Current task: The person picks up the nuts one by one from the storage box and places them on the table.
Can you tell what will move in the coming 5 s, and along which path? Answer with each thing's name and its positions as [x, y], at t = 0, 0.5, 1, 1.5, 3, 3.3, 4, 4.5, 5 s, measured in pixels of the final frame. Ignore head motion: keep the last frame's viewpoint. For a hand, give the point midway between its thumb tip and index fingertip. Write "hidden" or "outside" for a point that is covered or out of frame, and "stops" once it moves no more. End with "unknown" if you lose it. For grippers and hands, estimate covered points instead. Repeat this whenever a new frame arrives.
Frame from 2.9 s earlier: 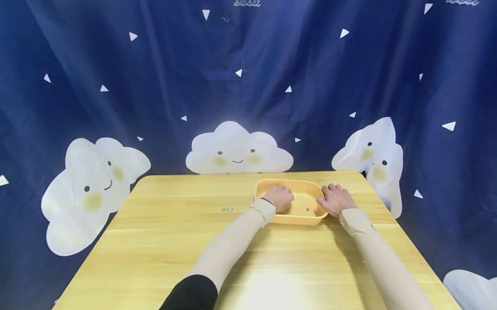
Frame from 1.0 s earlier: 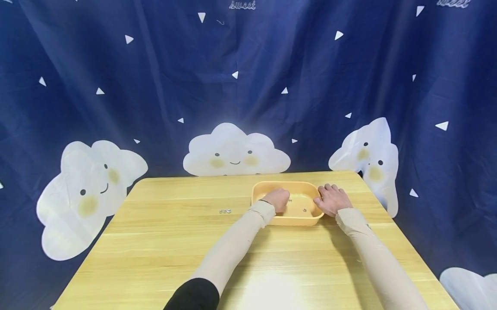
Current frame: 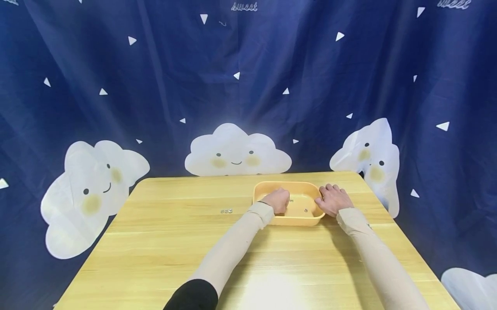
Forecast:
small silver hex nut: hidden hidden hidden hidden [281, 201] [280, 200] [274, 198] [266, 195] [260, 193]
left hand: [282, 208] [281, 207] [280, 207] [280, 209] [281, 202] [280, 200] [274, 198] [267, 194] [260, 192]

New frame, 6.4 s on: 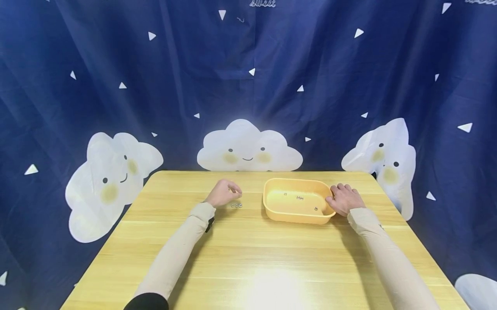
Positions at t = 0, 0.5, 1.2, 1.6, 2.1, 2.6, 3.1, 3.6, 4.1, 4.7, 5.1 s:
small silver hex nut: [241, 195] [230, 200] [230, 206] [231, 208] stops
left hand: [240, 195] [230, 200] [229, 206] [229, 209] [230, 211] [230, 210] [229, 207] [229, 194] [241, 188] [269, 184] [281, 188]

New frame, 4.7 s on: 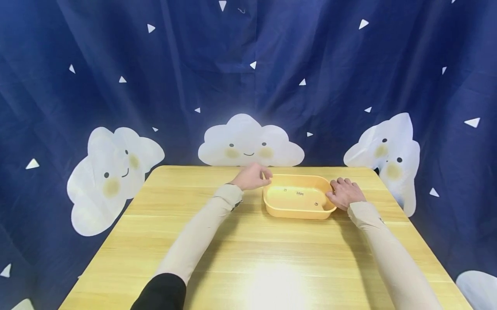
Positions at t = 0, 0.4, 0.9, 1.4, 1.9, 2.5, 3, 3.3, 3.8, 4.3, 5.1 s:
left hand: [270, 180] [282, 184] [291, 189] [296, 193] [293, 193] [298, 197] [300, 200] stops

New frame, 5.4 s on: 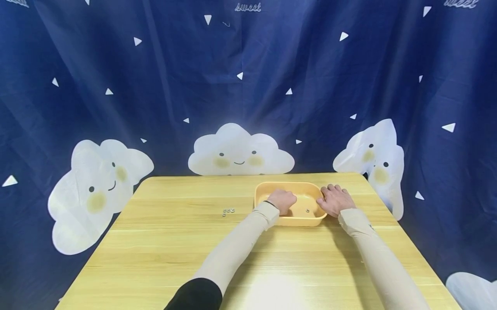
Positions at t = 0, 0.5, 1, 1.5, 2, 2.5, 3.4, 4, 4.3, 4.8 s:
small silver hex nut: hidden hidden hidden [291, 207] [292, 205] [292, 202] [286, 199] [277, 197] [271, 196] [261, 197]
left hand: [288, 210] [286, 209] [287, 208] [291, 207] [292, 205] [291, 203] [285, 199] [277, 197] [272, 197] [261, 197]

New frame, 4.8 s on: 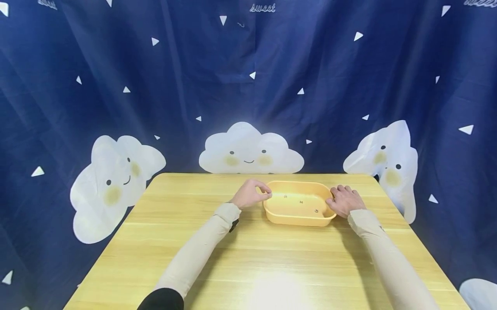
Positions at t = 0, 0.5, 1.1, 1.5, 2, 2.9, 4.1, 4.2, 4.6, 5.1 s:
small silver hex nut: [271, 195] [259, 198] [247, 203] [240, 207] [238, 210] stops
left hand: [271, 195] [258, 198] [246, 203] [240, 207] [237, 212] [238, 213] [236, 193] [239, 192] [250, 190] [266, 191]

